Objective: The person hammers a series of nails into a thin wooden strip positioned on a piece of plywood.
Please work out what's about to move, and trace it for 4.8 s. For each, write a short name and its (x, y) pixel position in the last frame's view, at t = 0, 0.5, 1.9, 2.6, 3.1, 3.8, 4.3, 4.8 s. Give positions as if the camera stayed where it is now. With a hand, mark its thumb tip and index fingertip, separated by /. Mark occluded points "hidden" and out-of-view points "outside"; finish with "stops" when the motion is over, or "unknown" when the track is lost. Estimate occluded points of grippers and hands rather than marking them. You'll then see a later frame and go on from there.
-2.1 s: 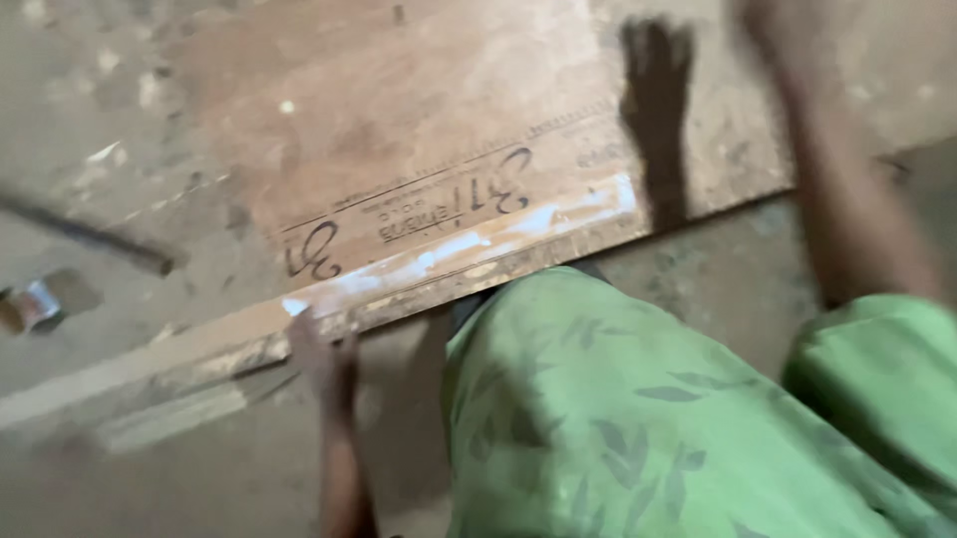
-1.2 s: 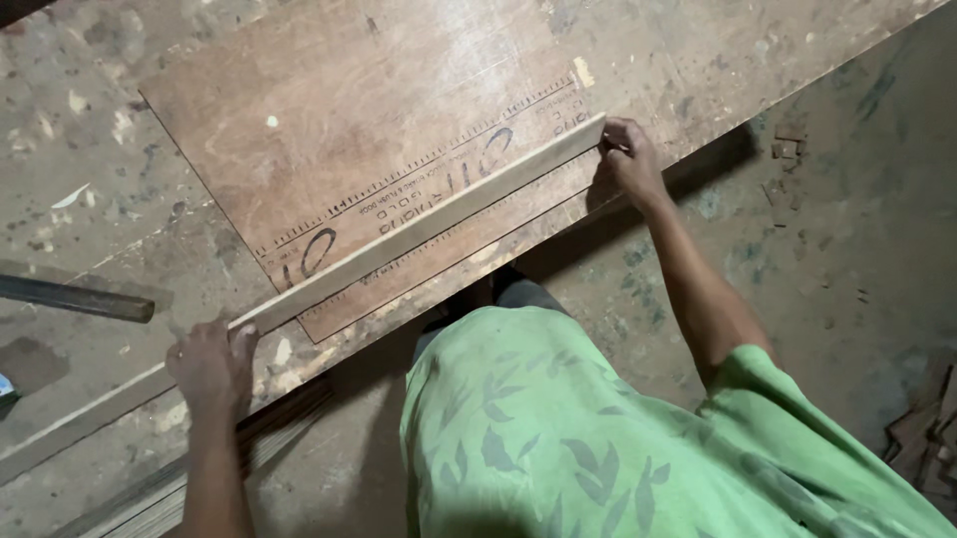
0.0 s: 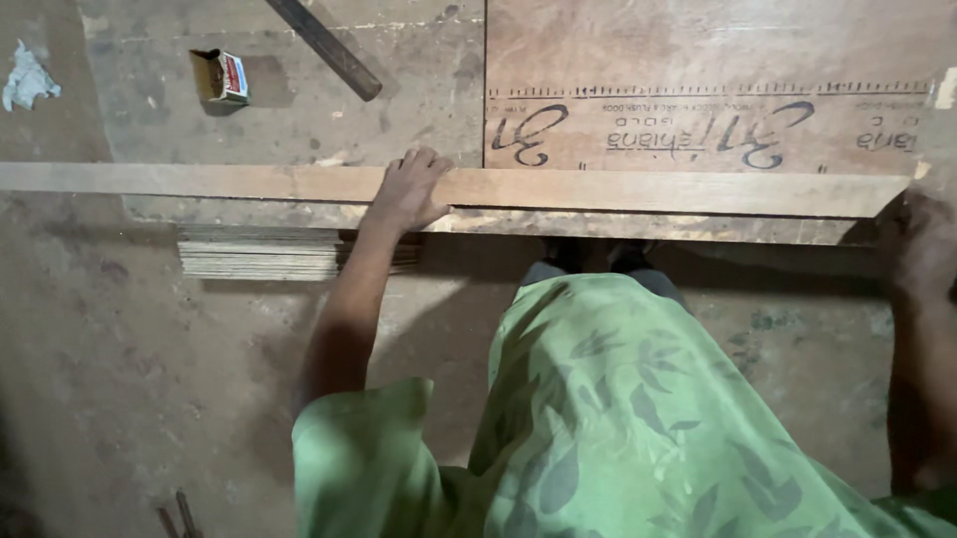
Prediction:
long thin wooden strip: (456, 187) (475, 175) (395, 199) stops
small cardboard box of nails: (220, 78) (220, 78) (237, 123) (607, 143) (703, 164) (692, 176) (636, 84) (636, 84)
wooden-handled hammer: (307, 27) (307, 27) (226, 41) (684, 274) outside outside outside (955, 368)
left hand: (446, 212)/(451, 164) (493, 204)/(505, 154) (303, 126)/(251, 109) (592, 166)/(599, 126) (694, 160)/(694, 149) (708, 169)/(702, 159) (755, 194)/(773, 182) (755, 212)/(761, 206)
right hand: (897, 233)/(894, 229) (916, 224)/(922, 219) (387, 94)/(382, 58) (645, 279)/(670, 262) (865, 308)/(898, 297) (855, 308)/(892, 300) (835, 340)/(887, 332) (810, 355)/(810, 356)

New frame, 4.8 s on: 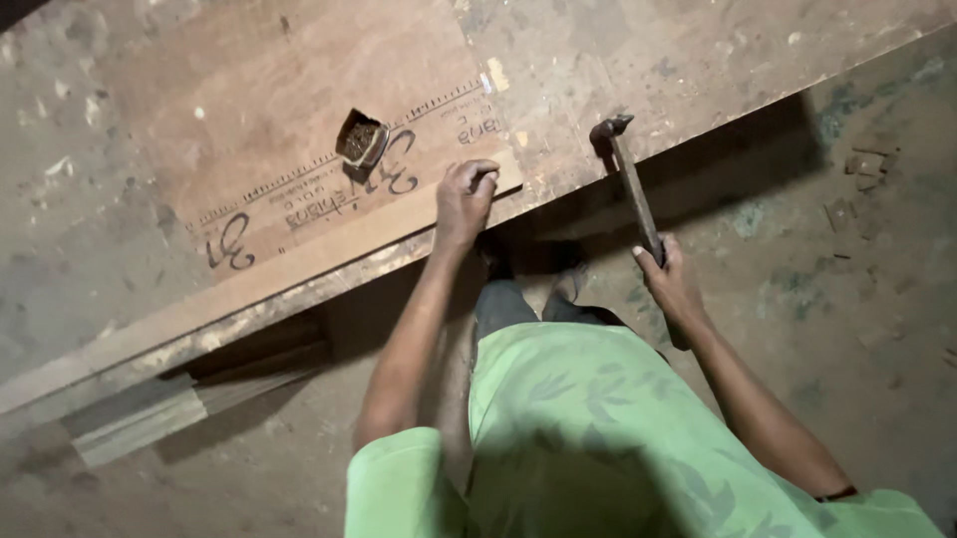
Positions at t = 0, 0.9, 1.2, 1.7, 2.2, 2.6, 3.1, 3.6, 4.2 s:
wooden-handled hammer: (640, 209) (595, 208) (578, 212) (602, 229) (576, 228) (557, 245) (558, 242) (565, 244) (601, 217)
left hand: (491, 176)/(493, 169) (495, 176)/(498, 173) (495, 179)/(493, 171) (492, 185)/(488, 168) (502, 203)/(492, 172) (500, 208)/(494, 179) (499, 210)/(493, 182) (506, 210)/(499, 182) (513, 202)/(503, 183)
right hand: (638, 250)/(647, 251) (611, 255)/(610, 211) (597, 248)/(574, 212) (605, 260)/(620, 221) (581, 251)/(589, 216) (561, 253)/(562, 219) (561, 250)/(563, 217) (565, 247)/(569, 211) (615, 257)/(616, 211)

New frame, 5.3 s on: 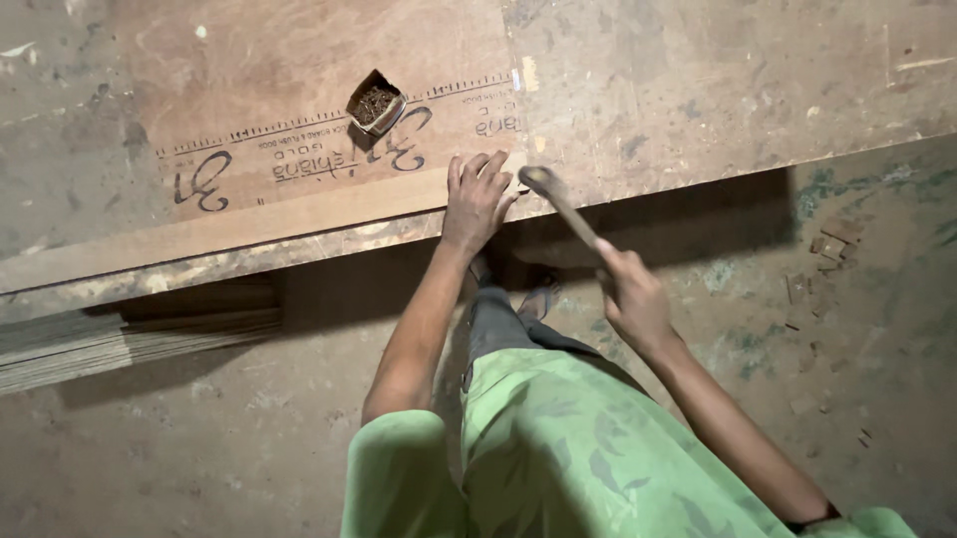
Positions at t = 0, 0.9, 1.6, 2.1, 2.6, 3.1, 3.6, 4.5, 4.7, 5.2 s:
small cardboard box of nails: (375, 105) (375, 105) (375, 105) (375, 105) (375, 105) (375, 105) (460, 156) (320, 153) (311, 152) (301, 125)
wooden-handled hammer: (586, 233) (585, 240) (617, 260) (651, 262) (701, 163) (701, 163) (727, 211) (459, 195) (408, 205) (408, 229)
left hand: (512, 200)/(508, 178) (510, 200)/(506, 160) (519, 206)/(504, 164) (523, 208)/(514, 162) (528, 209)/(522, 162) (535, 221)/(529, 171) (460, 180)/(446, 130) (315, 155)/(306, 142) (312, 157)/(300, 146) (296, 180)/(297, 161)
right hand: (609, 281)/(606, 243) (608, 278)/(598, 235) (625, 288)/(642, 247) (614, 270)/(621, 250) (565, 202)/(567, 171) (569, 239)/(570, 195) (663, 245)/(686, 226) (543, 241)/(555, 221) (513, 247)/(527, 229) (509, 260)/(524, 242)

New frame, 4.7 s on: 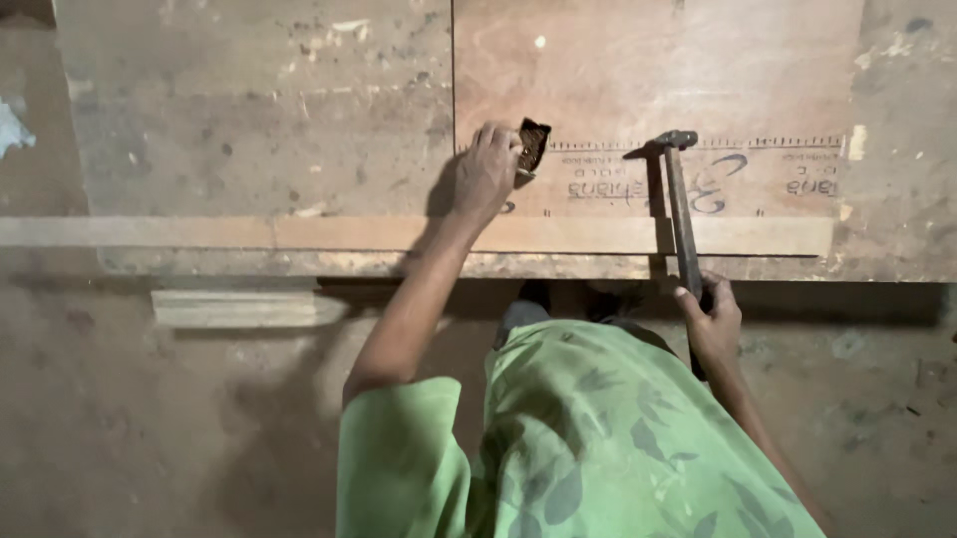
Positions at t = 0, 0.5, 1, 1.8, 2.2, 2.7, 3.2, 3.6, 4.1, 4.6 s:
small cardboard box of nails: (529, 146) (536, 125) stops
wooden-handled hammer: (685, 239) (693, 266) (668, 326) (590, 298) (579, 302) (541, 316) (463, 302) (458, 298) (512, 323) (479, 302)
left hand: (518, 149)/(512, 136) (490, 166)/(499, 149) (546, 165)/(553, 161) (442, 199)/(444, 187) (457, 198)/(460, 190) (466, 210)/(466, 205) (473, 215)/(471, 207) (467, 215)/(469, 204) (477, 238)/(473, 200) (472, 243)/(468, 197)
right hand: (684, 289)/(699, 274) (683, 302)/(697, 288) (648, 361)/(663, 348) (609, 336)/(622, 317) (608, 343)/(622, 326) (591, 346)/(599, 333) (570, 321)/(550, 270) (555, 314)/(540, 269) (572, 316)/(584, 287) (554, 322)/(565, 278)

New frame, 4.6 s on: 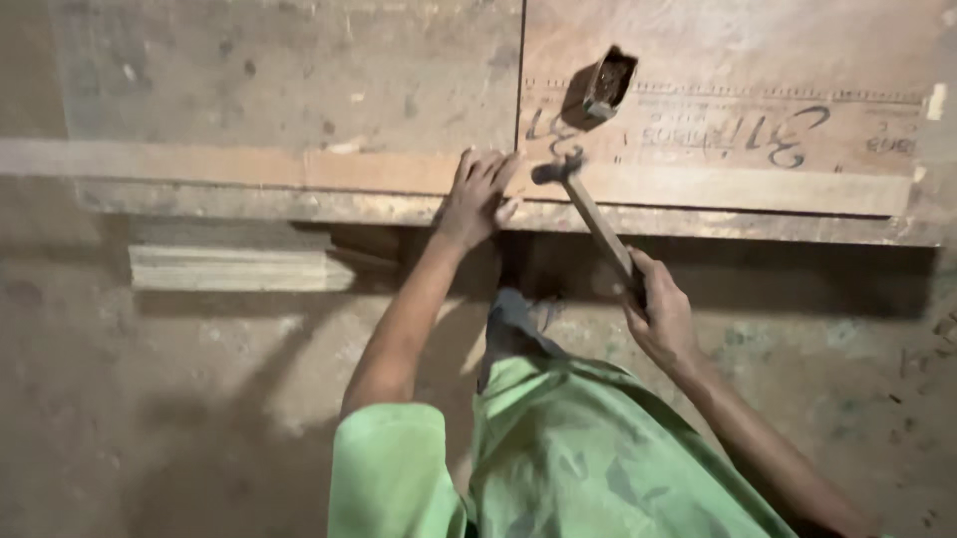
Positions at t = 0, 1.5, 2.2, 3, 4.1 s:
wooden-handled hammer: (607, 242) (598, 230) (592, 240) (702, 276) (617, 230)
left hand: (513, 199)/(516, 146) (512, 187)/(517, 133) (505, 190)/(517, 140) (651, 170)/(660, 150) (534, 170)/(536, 162)
right hand: (610, 281)/(626, 236) (621, 278)/(617, 234) (616, 286)/(610, 244) (685, 318)/(716, 284) (634, 278)/(634, 229)

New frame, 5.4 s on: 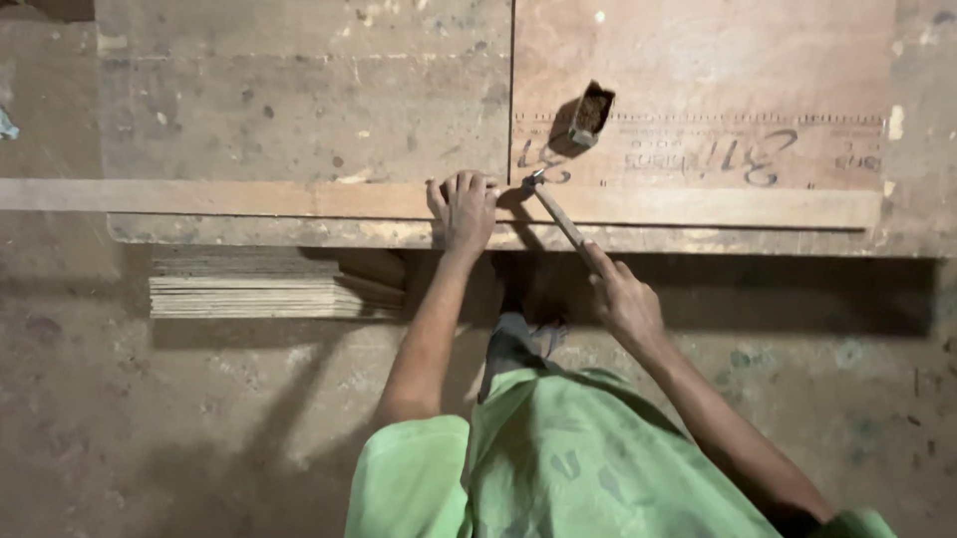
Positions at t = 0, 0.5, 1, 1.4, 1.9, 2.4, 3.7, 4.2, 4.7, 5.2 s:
small cardboard box of nails: (591, 114) (591, 114) (591, 114) (641, 127) (726, 139) (668, 125) (626, 86) stops
wooden-handled hammer: (579, 242) (583, 235) (605, 278) (647, 317) (742, 352) (798, 316) (832, 313) (824, 288) (842, 279) (868, 274)
left hand: (494, 189)/(488, 178) (497, 187)/(489, 175) (539, 187)/(519, 148) (612, 145)/(635, 97) (704, 145)/(705, 134) (654, 133)/(662, 122) (749, 209)/(750, 203) (731, 209)/(736, 203) (728, 201)/(730, 191) (723, 194)/(723, 167)
right hand: (601, 286)/(594, 242) (601, 292)/(598, 245) (617, 325)/(618, 282) (641, 354)/(668, 325) (725, 384)/(747, 367) (783, 346)/(809, 327) (818, 343)/(848, 318) (812, 322)/(842, 286) (831, 326)/(867, 285) (856, 319)/(906, 286)

